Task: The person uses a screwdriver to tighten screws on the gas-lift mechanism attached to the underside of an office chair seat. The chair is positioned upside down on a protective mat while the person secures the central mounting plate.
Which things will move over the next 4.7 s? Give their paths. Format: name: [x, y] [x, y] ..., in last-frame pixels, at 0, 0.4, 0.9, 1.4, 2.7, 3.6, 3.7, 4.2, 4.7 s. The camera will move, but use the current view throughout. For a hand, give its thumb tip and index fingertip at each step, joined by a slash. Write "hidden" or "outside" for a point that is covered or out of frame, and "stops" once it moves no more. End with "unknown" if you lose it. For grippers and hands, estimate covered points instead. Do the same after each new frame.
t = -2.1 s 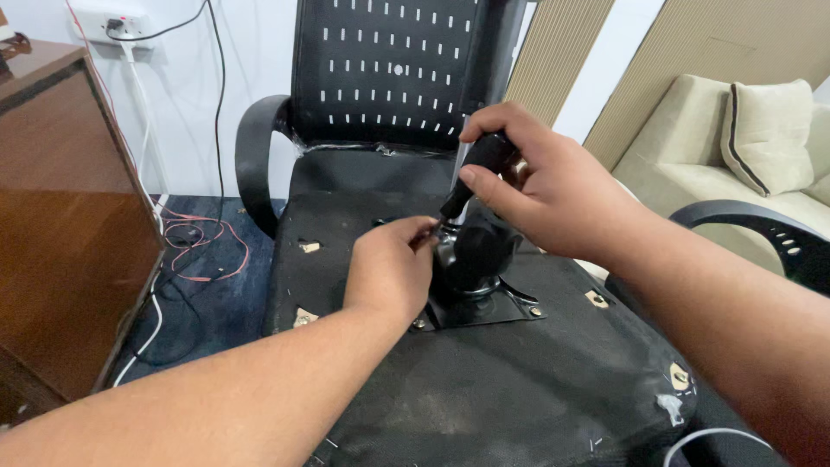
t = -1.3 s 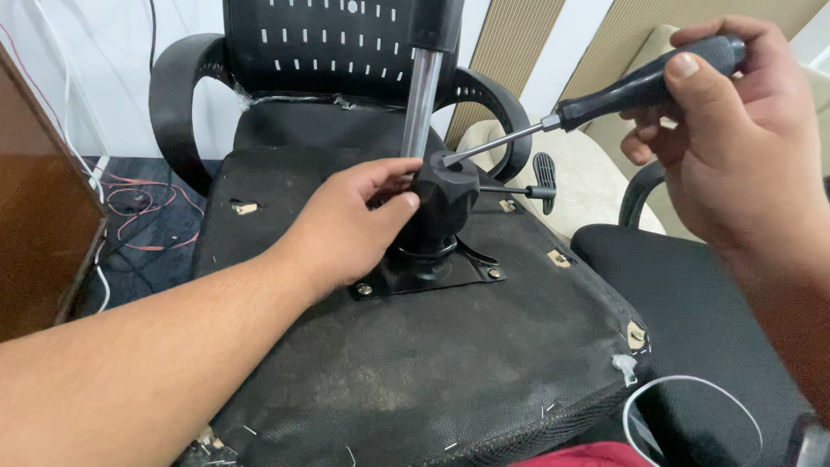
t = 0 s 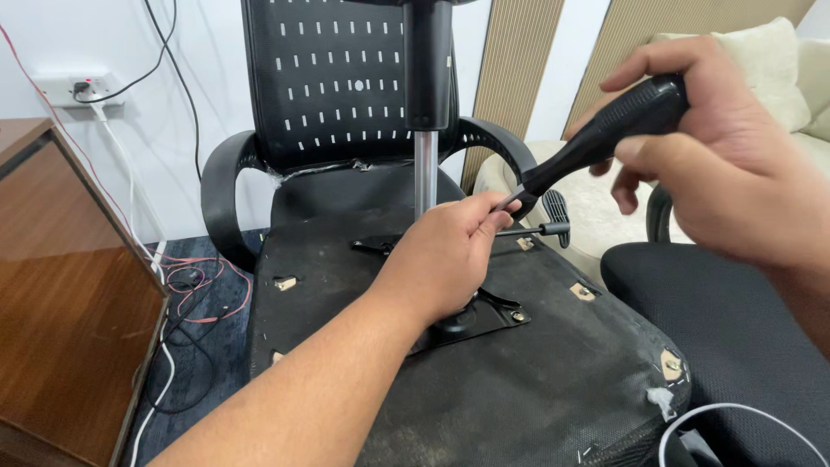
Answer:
right hand: [640, 145]/[632, 91] [644, 115]/[628, 89] [634, 135]/[624, 111] [635, 152]/[625, 94] [632, 109]/[614, 105] [631, 103]/[603, 108] [631, 123]/[618, 124] [627, 144]/[614, 97] [636, 108]/[597, 119]

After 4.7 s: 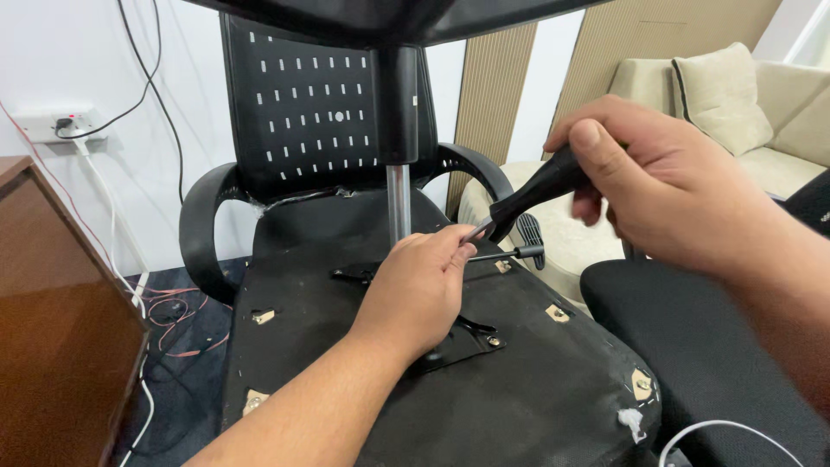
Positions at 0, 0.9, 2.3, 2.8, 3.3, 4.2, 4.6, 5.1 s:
left hand: [469, 247]/[478, 239] [467, 248]/[474, 238] [471, 248]/[475, 239] [473, 246]/[480, 236] [463, 254]/[466, 250] [474, 253]/[475, 259] [468, 258]/[470, 263] [471, 253]/[471, 254]
right hand: [585, 144]/[553, 153] [564, 167]/[554, 140] [573, 161]/[558, 141] [570, 165]/[546, 144] [571, 165]/[559, 138] [564, 124]/[561, 115] [578, 138]/[565, 112] [585, 149]/[569, 117]

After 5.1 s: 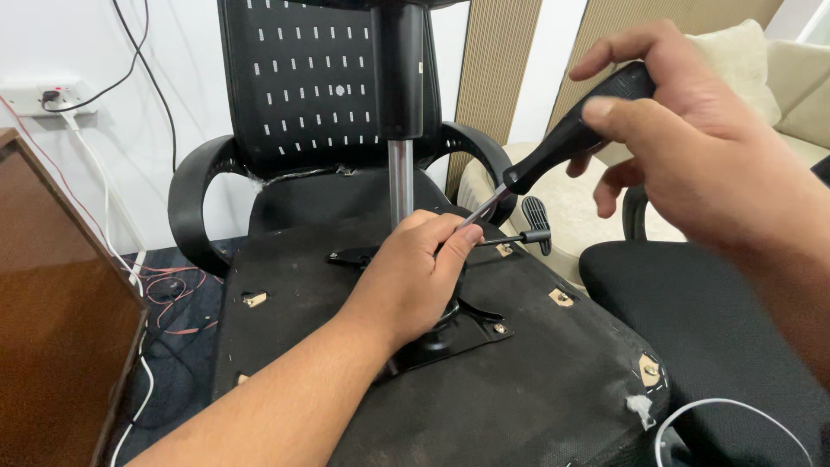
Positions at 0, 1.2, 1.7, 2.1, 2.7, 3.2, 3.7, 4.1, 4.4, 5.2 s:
right hand: [602, 116]/[585, 81] [604, 111]/[591, 110] [589, 124]/[585, 89] [611, 131]/[586, 85] [599, 108]/[580, 96] [627, 126]/[598, 80] [624, 99]/[581, 70] [607, 107]/[577, 97] [619, 120]/[584, 97] [602, 96]/[572, 93]

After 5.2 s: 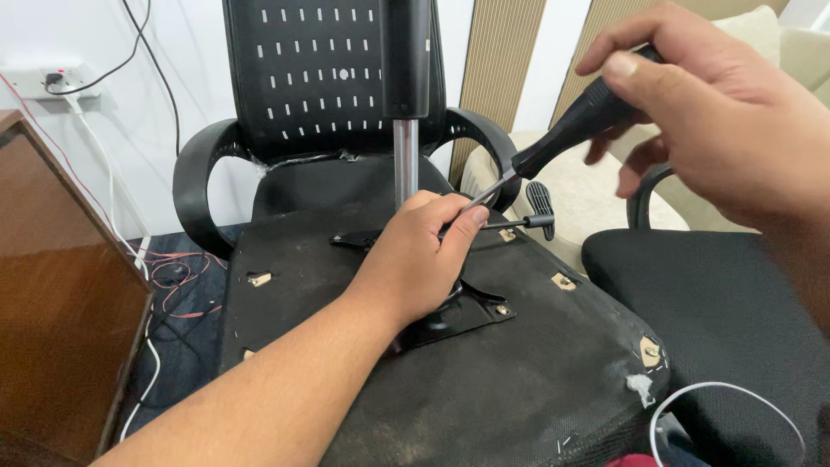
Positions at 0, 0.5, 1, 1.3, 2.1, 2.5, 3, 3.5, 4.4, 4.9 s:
left hand: [481, 214]/[481, 215] [477, 212]/[478, 214] [476, 215]/[488, 232] [474, 219]/[489, 225] [483, 252]/[481, 215] [351, 300]/[320, 297] [471, 288]/[448, 220] [460, 275]/[450, 230] [483, 208]/[492, 220] [480, 210]/[492, 220]
right hand: [616, 73]/[585, 71] [609, 71]/[588, 75] [612, 99]/[606, 60] [607, 102]/[595, 54] [624, 104]/[604, 72] [613, 89]/[602, 79] [598, 98]/[599, 70] [588, 113]/[595, 80] [605, 115]/[601, 68] [601, 97]/[592, 84]

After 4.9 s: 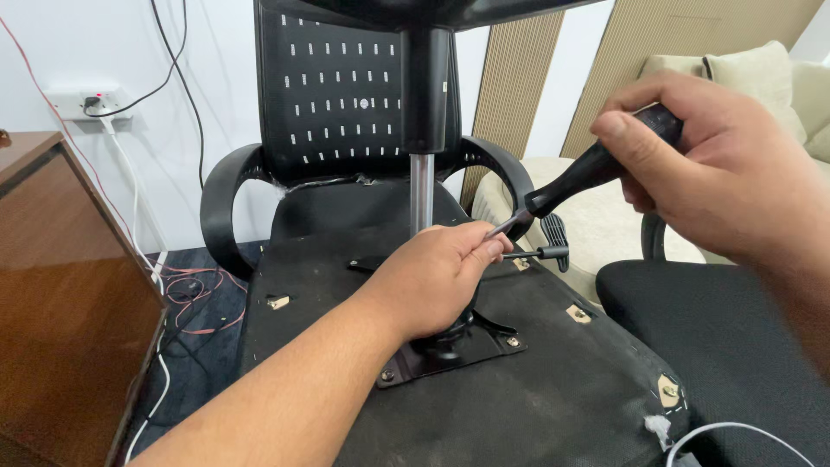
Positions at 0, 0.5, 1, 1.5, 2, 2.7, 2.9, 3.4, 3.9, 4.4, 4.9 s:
right hand: [615, 139]/[605, 126] [615, 144]/[605, 105] [620, 126]/[598, 121] [624, 141]/[604, 127] [611, 154]/[596, 113] [629, 146]/[607, 108] [636, 132]/[609, 140] [625, 141]/[609, 99] [641, 137]/[612, 116] [647, 130]/[620, 138] [650, 152]/[625, 103]

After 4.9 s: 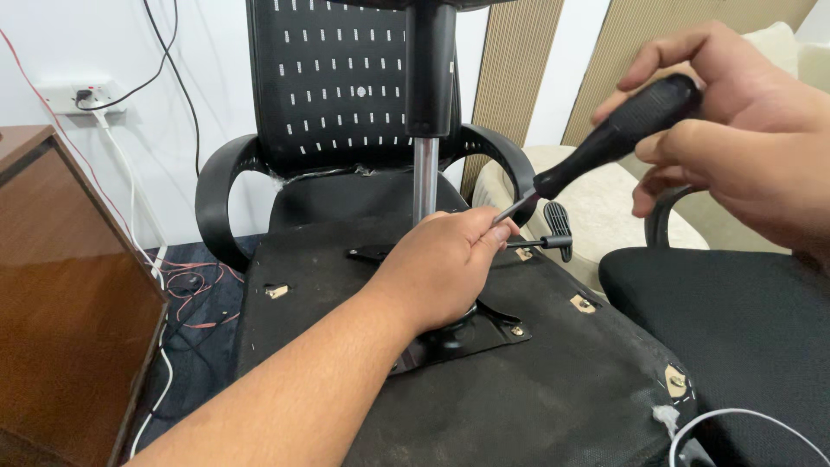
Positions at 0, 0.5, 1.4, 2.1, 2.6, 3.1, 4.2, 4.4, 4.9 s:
left hand: [504, 225]/[509, 234] [504, 228]/[510, 240] [505, 229]/[507, 244] [507, 227]/[503, 246] stops
right hand: [661, 136]/[635, 85] [657, 110]/[625, 112] [647, 105]/[622, 109] [645, 108]/[623, 103] [654, 133]/[626, 94] [651, 114]/[622, 97] [665, 99]/[613, 87] [646, 105]/[606, 84] [656, 112]/[624, 91]

